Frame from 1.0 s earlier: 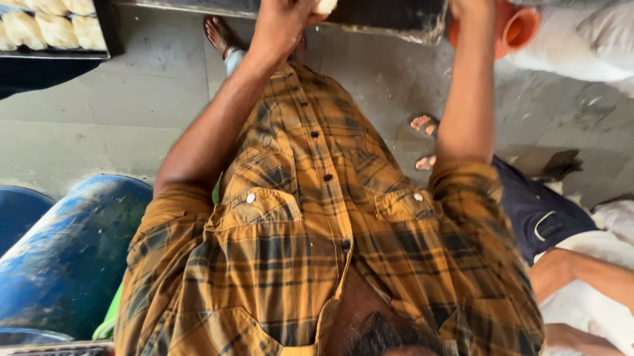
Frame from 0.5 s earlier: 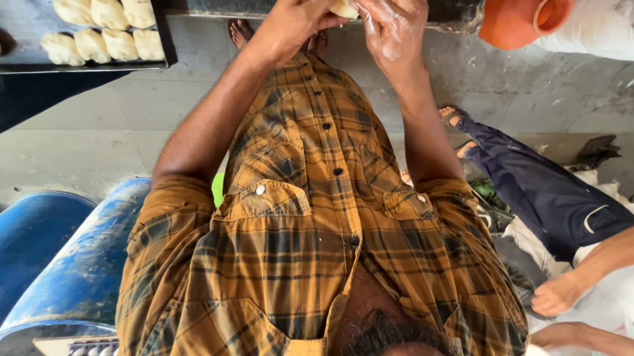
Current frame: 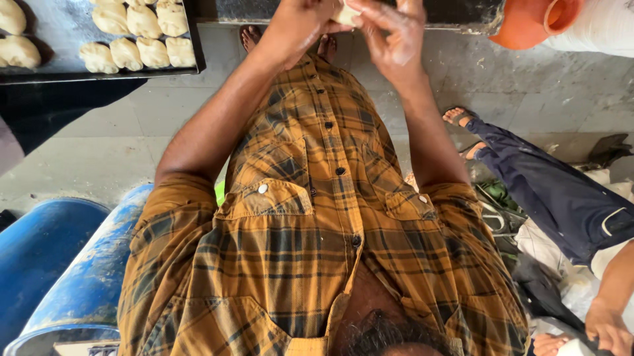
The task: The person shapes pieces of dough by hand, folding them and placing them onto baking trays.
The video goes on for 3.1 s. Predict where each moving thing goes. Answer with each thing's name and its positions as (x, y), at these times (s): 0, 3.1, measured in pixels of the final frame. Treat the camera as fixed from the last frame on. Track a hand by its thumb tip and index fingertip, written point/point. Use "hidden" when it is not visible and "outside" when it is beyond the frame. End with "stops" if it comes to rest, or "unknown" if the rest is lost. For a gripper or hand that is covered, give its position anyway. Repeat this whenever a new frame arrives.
pale dough piece: (347, 15) (363, 20)
left hand: outside (369, 21)/(371, 10)
right hand: (357, 16)/(367, 0) outside

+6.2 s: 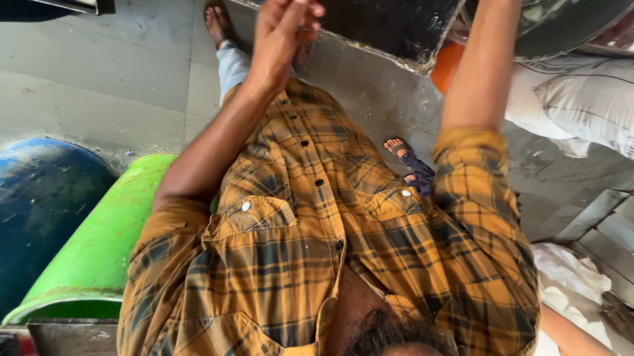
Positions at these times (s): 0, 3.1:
left hand: outside/(311, 1) (345, 13)/(364, 30)

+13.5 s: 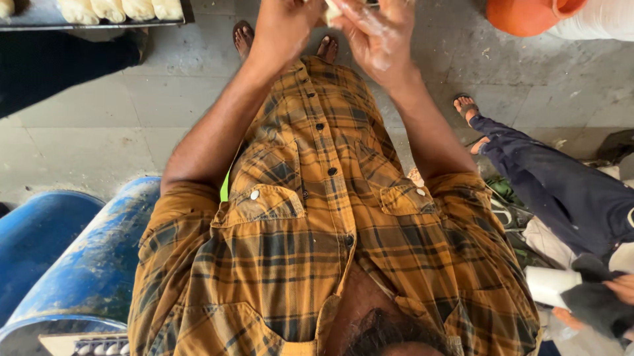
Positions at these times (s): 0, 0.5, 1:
pale dough piece: (334, 10) (320, 10) (302, 23)
left hand: outside (319, 15)/(322, 2) (299, 19)/(295, 7)
right hand: (337, 24)/outside (355, 6)/outside (311, 7)/(310, 0)

